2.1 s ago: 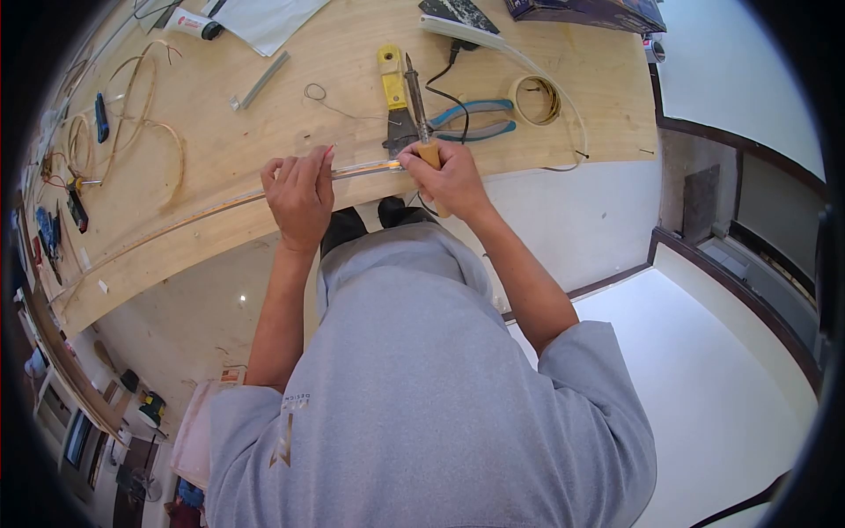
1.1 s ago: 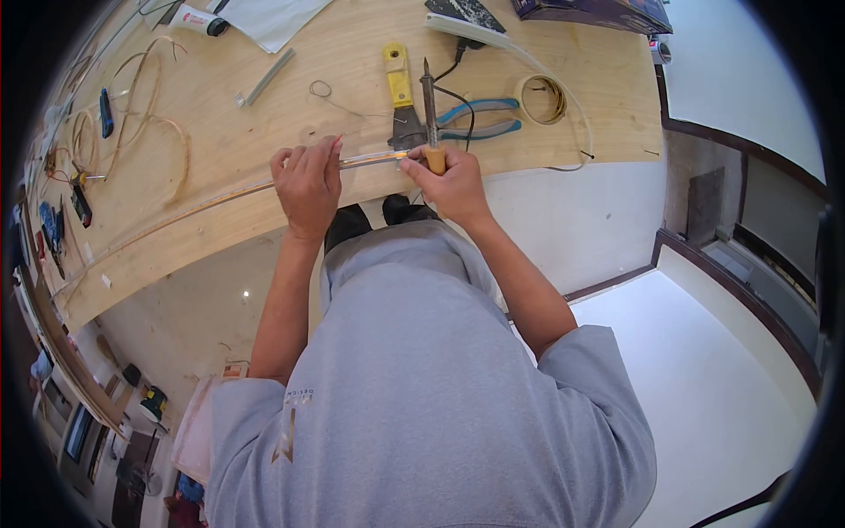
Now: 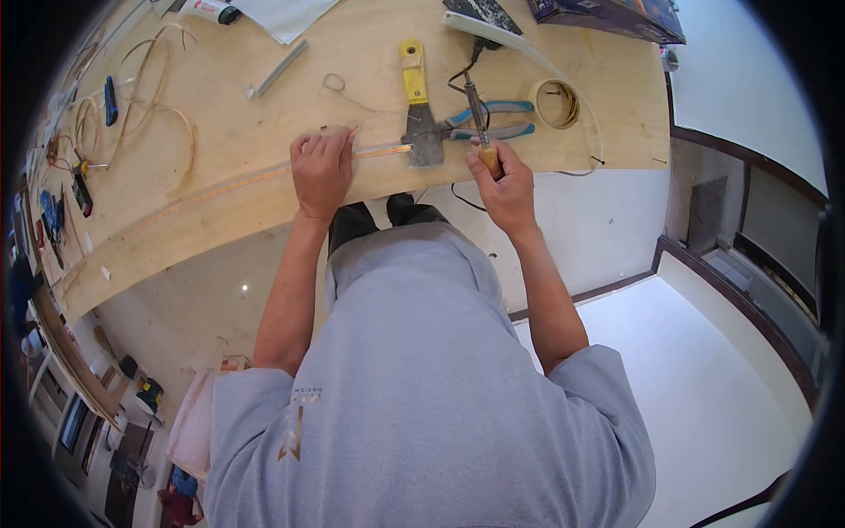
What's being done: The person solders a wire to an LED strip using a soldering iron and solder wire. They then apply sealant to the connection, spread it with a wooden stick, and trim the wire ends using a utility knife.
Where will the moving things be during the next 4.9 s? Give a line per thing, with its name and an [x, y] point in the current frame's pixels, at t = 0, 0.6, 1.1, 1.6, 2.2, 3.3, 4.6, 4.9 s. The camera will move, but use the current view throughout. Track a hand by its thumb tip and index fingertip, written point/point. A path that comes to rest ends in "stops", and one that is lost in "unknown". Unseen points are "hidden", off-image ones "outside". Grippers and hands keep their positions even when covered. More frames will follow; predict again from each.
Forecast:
wooden-handled soldering iron: [482, 135] [466, 130] [452, 122] [477, 143] [478, 157] [482, 137] [324, 121] [339, 144]
short red wire: [355, 129] [381, 146] [409, 153] [419, 171] [427, 194] [304, 107] stops
left hand: [351, 135]/[347, 133] [376, 155]/[375, 141] [404, 166]/[403, 157] [400, 186]/[400, 182] [416, 208]/[422, 192] [383, 178]/[385, 171] [166, 263]/[170, 260] [97, 232]/[96, 229]
right hand: [471, 157]/[477, 147] [441, 164]/[446, 151] [423, 157]/[425, 153] [435, 169]/[436, 169] [433, 192]/[434, 193] [468, 173]/[473, 149] [341, 159]/[341, 133] [341, 177]/[349, 156]

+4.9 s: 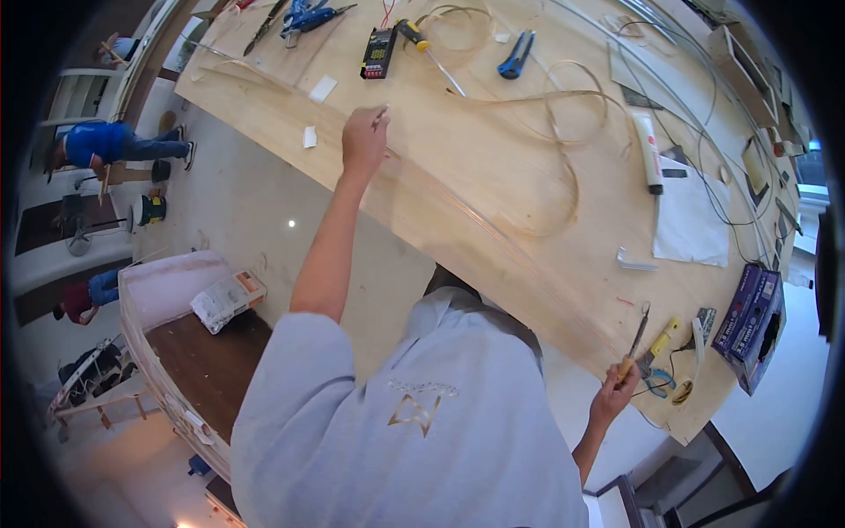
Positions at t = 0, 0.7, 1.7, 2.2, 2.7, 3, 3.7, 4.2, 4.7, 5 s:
wooden-handled soldering iron: [631, 354] [665, 437] [681, 378] [700, 395] [714, 406] [722, 377] [719, 362] [720, 356] [716, 364] [741, 410]
left hand: [387, 120]/[384, 114] [389, 86]/[389, 80] [609, 298]/[611, 286] [616, 315]/[618, 306] [625, 328]/[626, 321] [611, 322]/[613, 314] [609, 304]/[611, 297] [605, 305]/[607, 298] [611, 307]/[613, 300] [620, 317]/[623, 310]
right hand: [617, 369]/[627, 363] [647, 440]/[654, 443] [670, 399]/[680, 392] [685, 419]/[693, 413] [710, 420]/[720, 418] [722, 384]/[731, 384] [719, 369]/[730, 366] [719, 362]/[730, 357] [719, 377]/[731, 374] [744, 435]/[752, 434]

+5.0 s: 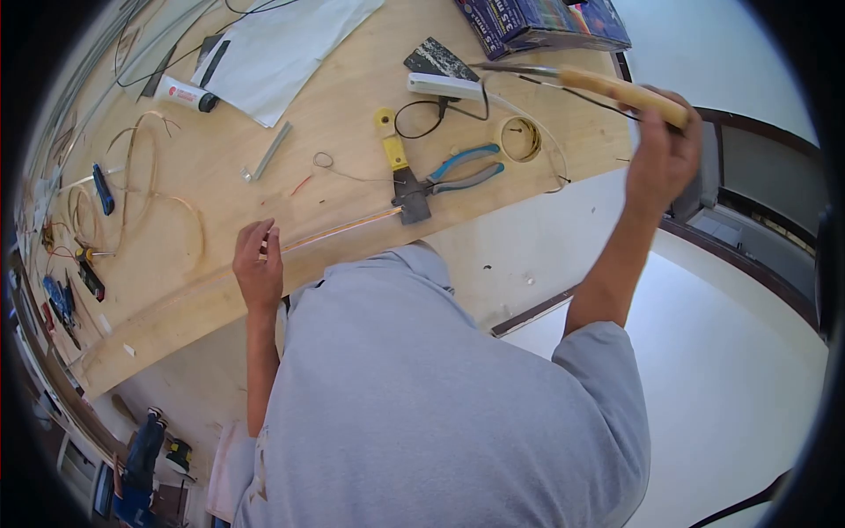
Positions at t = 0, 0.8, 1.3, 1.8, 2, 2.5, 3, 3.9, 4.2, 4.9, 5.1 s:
wooden-handled soldering iron: [581, 81] [660, 35] [339, 26] [404, 73] [389, 78] [355, 59] outside [317, 48] [265, 66] [249, 114] [241, 121]
blue caulking gun: [57, 298] [57, 298] [57, 298] [57, 298] [57, 299] [58, 290] [59, 223] [286, 74] stops
left hand: [272, 229]/[272, 219] [196, 280]/[191, 275] [90, 309]/[88, 310] [69, 301]/[70, 314] [64, 296]/[69, 316] [56, 268]/[61, 269] [64, 261]/[61, 246] [191, 225]/[185, 220] [213, 283]/[210, 277] [215, 175]/[210, 170] [227, 133]/[228, 134]
right hand: [643, 103]/[658, 88] [616, 55]/[611, 34] [356, 31]/[368, 21] [424, 79]/[422, 67] [407, 83]/[408, 69] [375, 71]/[382, 63] outside [369, 29]/[343, 20] [293, 53]/[282, 41] [277, 128]/[257, 112] [271, 135]/[248, 120]

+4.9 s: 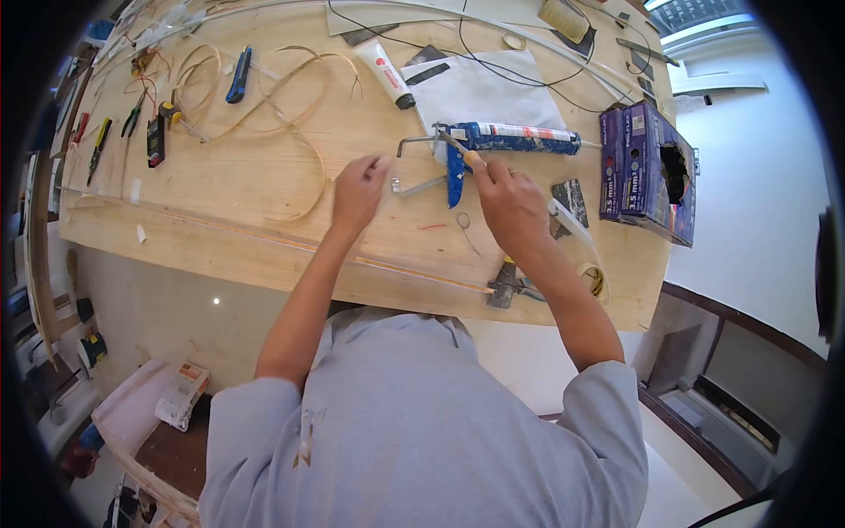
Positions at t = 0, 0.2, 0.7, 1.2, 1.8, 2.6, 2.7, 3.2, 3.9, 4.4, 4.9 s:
wooden-handled soldering iron: [470, 156] [467, 156] [447, 197] [451, 198] [464, 147] [456, 124] stops
blue caulking gun: [483, 137] [481, 138] [463, 156] stops
left hand: [385, 167]/[377, 158] [411, 142]/[405, 140] [384, 185]/[381, 183] [332, 212]/[330, 209] [350, 227]/[350, 223] [341, 230]/[340, 225] [337, 229]/[336, 223] [202, 233]/[203, 232] [91, 184]/[92, 187] [100, 146]/[100, 146] [82, 156]/[83, 158]
right hand: [488, 186]/[483, 162] [486, 189]/[479, 164] [462, 227]/[464, 205] [460, 236]/[470, 205] [470, 133]/[491, 129] [460, 111]/[500, 84] [484, 108]/[528, 82] [422, 293]/[418, 288] [185, 273]/[188, 270] [151, 250]/[156, 246] [144, 248]/[151, 245]

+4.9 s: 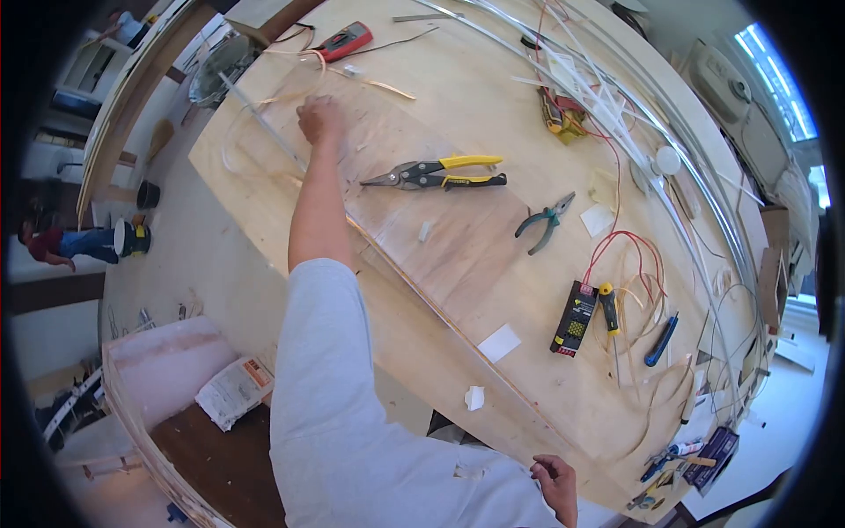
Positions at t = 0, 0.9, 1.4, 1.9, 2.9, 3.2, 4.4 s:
short red and black wire pair: [314, 103] [641, 448] outside outside outside outside outside
left hand: [334, 101]/[329, 102] [636, 434]/[640, 429] [614, 526]/[614, 523] outside outside outside/[628, 525] [638, 522]/[637, 519]
right hand: [537, 466]/[536, 460] [625, 444]/[625, 436] outside/[605, 527] outside outside/[629, 527] stops

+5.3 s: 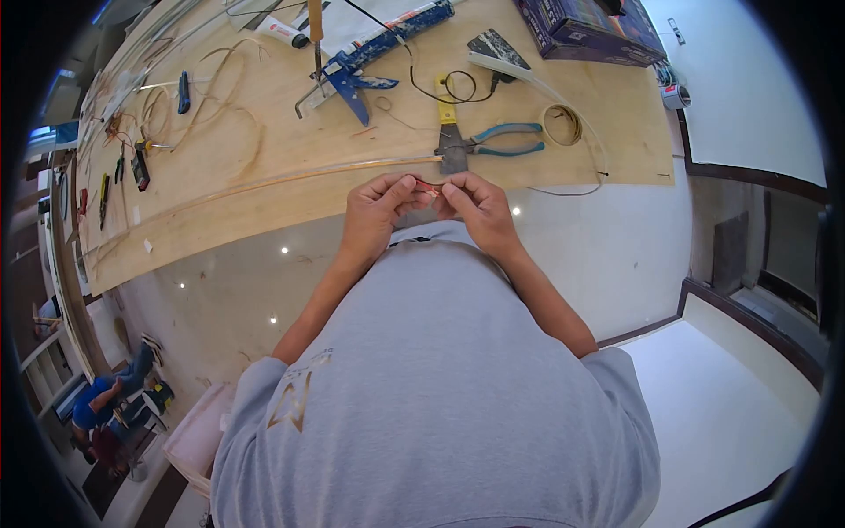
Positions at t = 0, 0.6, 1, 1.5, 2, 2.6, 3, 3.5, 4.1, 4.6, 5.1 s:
short red wire: [362, 132] [362, 132] [362, 132] [362, 132] [362, 132] [362, 132] [362, 132] [362, 132] [354, 131] [361, 175] [211, 270]
short red and black wire pair: [428, 185] [440, 185] [437, 180] [443, 183] [449, 183] [451, 198] [404, 243] [327, 239] [291, 284] [291, 273] [209, 277]
left hand: [407, 181]/[417, 176] [421, 180]/[427, 176] [433, 181]/[438, 176] [432, 177]/[437, 172] [434, 174]/[438, 171] [443, 202]/[445, 202] [398, 240]/[401, 242] [319, 238]/[325, 238] [289, 284]/[294, 285] [291, 275]/[295, 272] [208, 280]/[214, 275]
right hand: [446, 191]/[440, 191] [456, 193]/[452, 185] [441, 204]/[439, 196] [456, 187]/[451, 182] [463, 181]/[453, 176] [461, 201]/[462, 194] [475, 156]/[475, 150] [392, 138]/[392, 135] [358, 138]/[360, 141] [364, 185]/[364, 176] [209, 273]/[207, 268]

